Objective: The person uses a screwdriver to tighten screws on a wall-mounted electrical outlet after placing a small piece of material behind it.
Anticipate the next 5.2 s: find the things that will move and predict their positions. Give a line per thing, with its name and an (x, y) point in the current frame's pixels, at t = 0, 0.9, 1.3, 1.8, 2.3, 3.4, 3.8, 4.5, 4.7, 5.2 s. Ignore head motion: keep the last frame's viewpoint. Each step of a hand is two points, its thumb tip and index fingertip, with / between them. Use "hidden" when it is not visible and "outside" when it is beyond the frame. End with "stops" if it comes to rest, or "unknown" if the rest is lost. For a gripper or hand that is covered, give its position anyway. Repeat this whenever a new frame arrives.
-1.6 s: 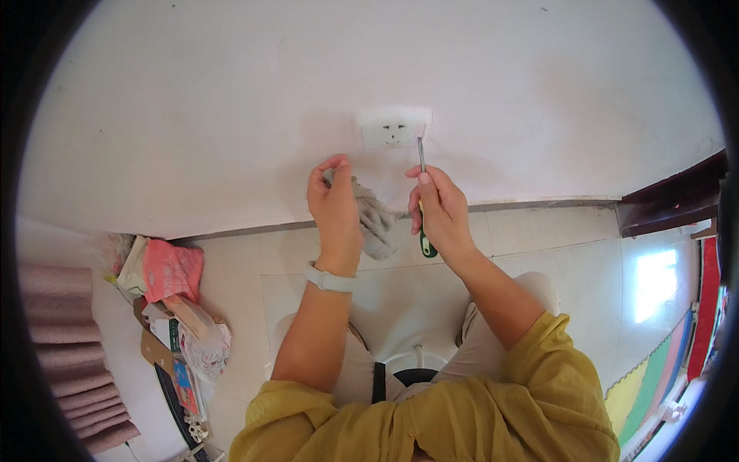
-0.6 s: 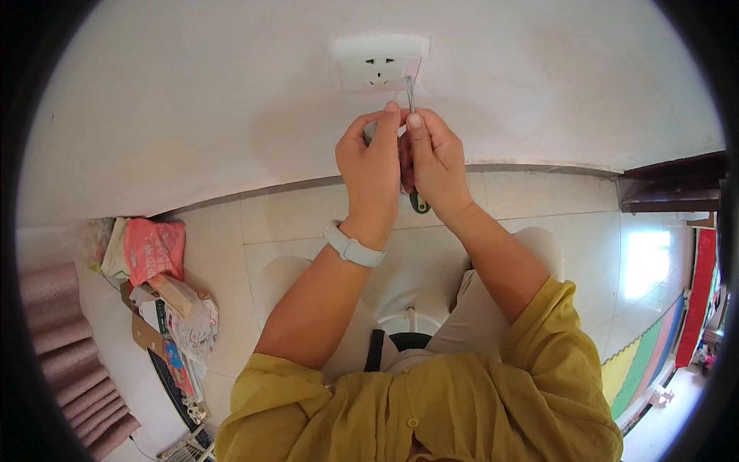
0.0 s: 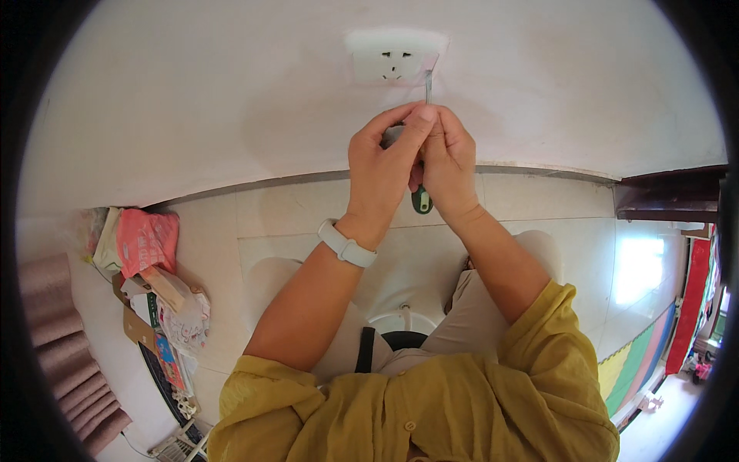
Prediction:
green and yellow screwdriver: (425, 143) (429, 146) (435, 131) (433, 145) (427, 141) (430, 128) (430, 138) (429, 139) (432, 136) (428, 144)
right hand: (428, 109)/(407, 120) (436, 105)/(413, 126) (440, 97)/(412, 116) (437, 106)/(411, 123) (434, 104)/(407, 120) (436, 97)/(409, 113) (436, 102)/(410, 118) (437, 104)/(409, 119) (440, 99)/(411, 115) (432, 106)/(406, 123)

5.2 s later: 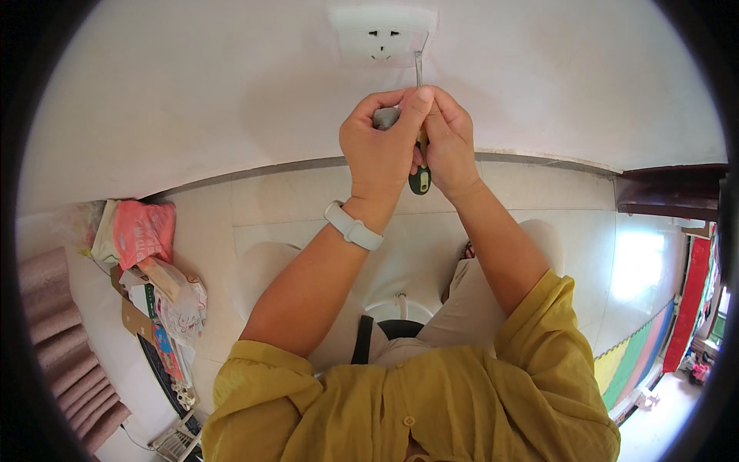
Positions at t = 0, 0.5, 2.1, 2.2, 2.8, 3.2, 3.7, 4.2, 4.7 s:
green and yellow screwdriver: (420, 127) (426, 120) (425, 110) (424, 113) (422, 121) (425, 117) (422, 127) (424, 118) (422, 127)
grey cloth: (386, 118) (389, 111) (387, 98) (385, 105) (386, 111) (388, 108) (387, 118) (384, 108) (385, 118)

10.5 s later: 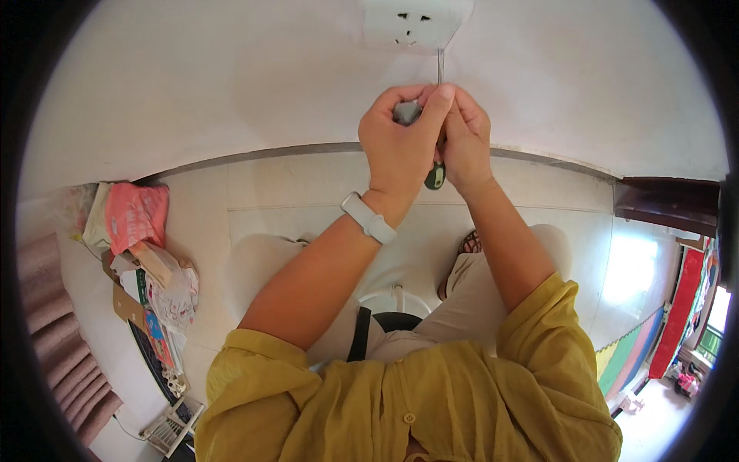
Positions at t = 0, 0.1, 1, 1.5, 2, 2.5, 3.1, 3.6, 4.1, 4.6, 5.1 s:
green and yellow screwdriver: (439, 122) (440, 122) (442, 116) (445, 119) (443, 120) (444, 122) (444, 107) (441, 117) (442, 114) (442, 103) (493, 111)
grey cloth: (406, 113) (408, 113) (407, 108) (409, 108) (408, 106) (409, 107) (406, 93) (404, 107) (405, 101) (402, 95) (403, 107)
left hand: (447, 87)/(434, 98) (449, 89)/(435, 100) (447, 86)/(434, 97) (454, 82)/(437, 92) (453, 85)/(437, 96) (452, 85)/(439, 97) (450, 73)/(438, 85) (450, 81)/(437, 91) (452, 77)/(436, 87) (448, 69)/(437, 78) (436, 86)/(435, 85)

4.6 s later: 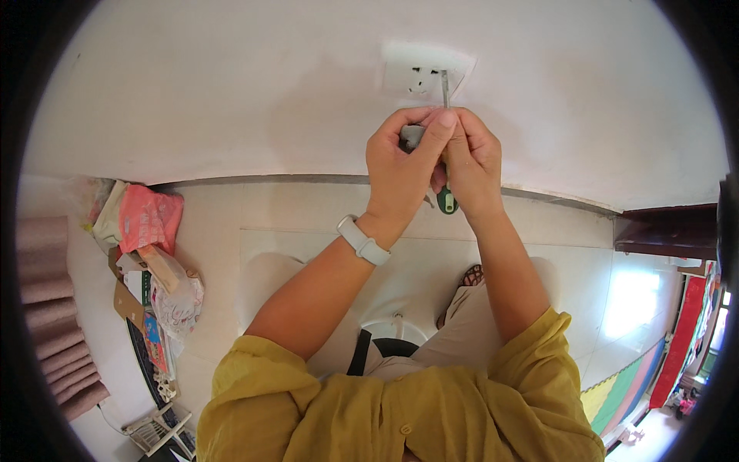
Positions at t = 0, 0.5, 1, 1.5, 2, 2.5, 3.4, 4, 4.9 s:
green and yellow screwdriver: (446, 146) (491, 153) (481, 166) (468, 168) (486, 164) (477, 170) (482, 181) (490, 179) (494, 166)
grey cloth: (411, 137) (412, 148) (380, 193) (431, 177) (443, 163) (424, 141) (439, 107) (445, 103) (431, 138)
left hand: (451, 116)/(443, 122) (441, 130)/(441, 129) (389, 146)/(367, 128) (436, 121)/(420, 104) (434, 115)/(417, 108) (445, 124)/(429, 116) (445, 142)/(459, 100) (445, 143)/(457, 103) (434, 166)/(428, 126)
right hand: (449, 114)/(428, 128) (488, 122)/(468, 117) (483, 148)/(472, 116) (476, 146)/(460, 117) (491, 149)/(476, 120) (481, 153)/(468, 126) (481, 166)/(467, 138) (488, 163)/(473, 137) (496, 157)/(487, 122)

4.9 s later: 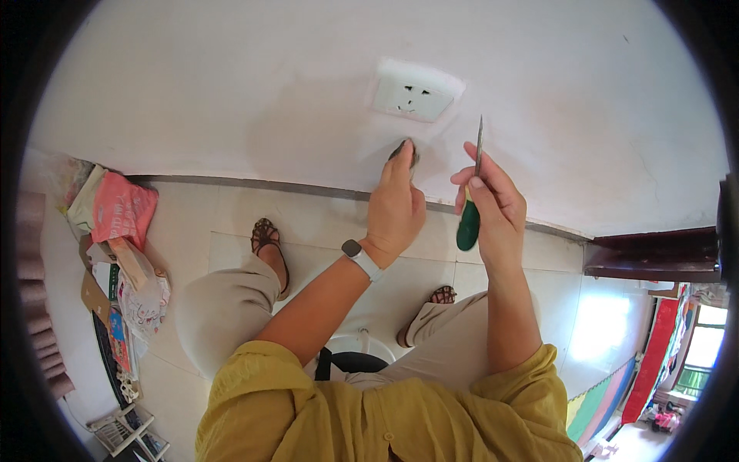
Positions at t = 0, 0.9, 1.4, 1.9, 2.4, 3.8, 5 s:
green and yellow screwdriver: (472, 188) (442, 176) (423, 169) (430, 169) (438, 167) (445, 163) (445, 165)
grey cloth: (412, 157) (412, 185) (397, 171) (403, 166) (412, 167) (418, 164) (417, 164)
left hand: (412, 185)/(410, 145) (419, 133)/(424, 133) (432, 152)/(424, 147) (434, 141)/(432, 154) (435, 136)/(437, 157) (443, 134)/(443, 155) (441, 134)/(444, 152)
right hand: (475, 180)/(469, 146) (441, 155)/(444, 119) (428, 154)/(440, 120) (434, 152)/(440, 119) (442, 151)/(447, 120) stops

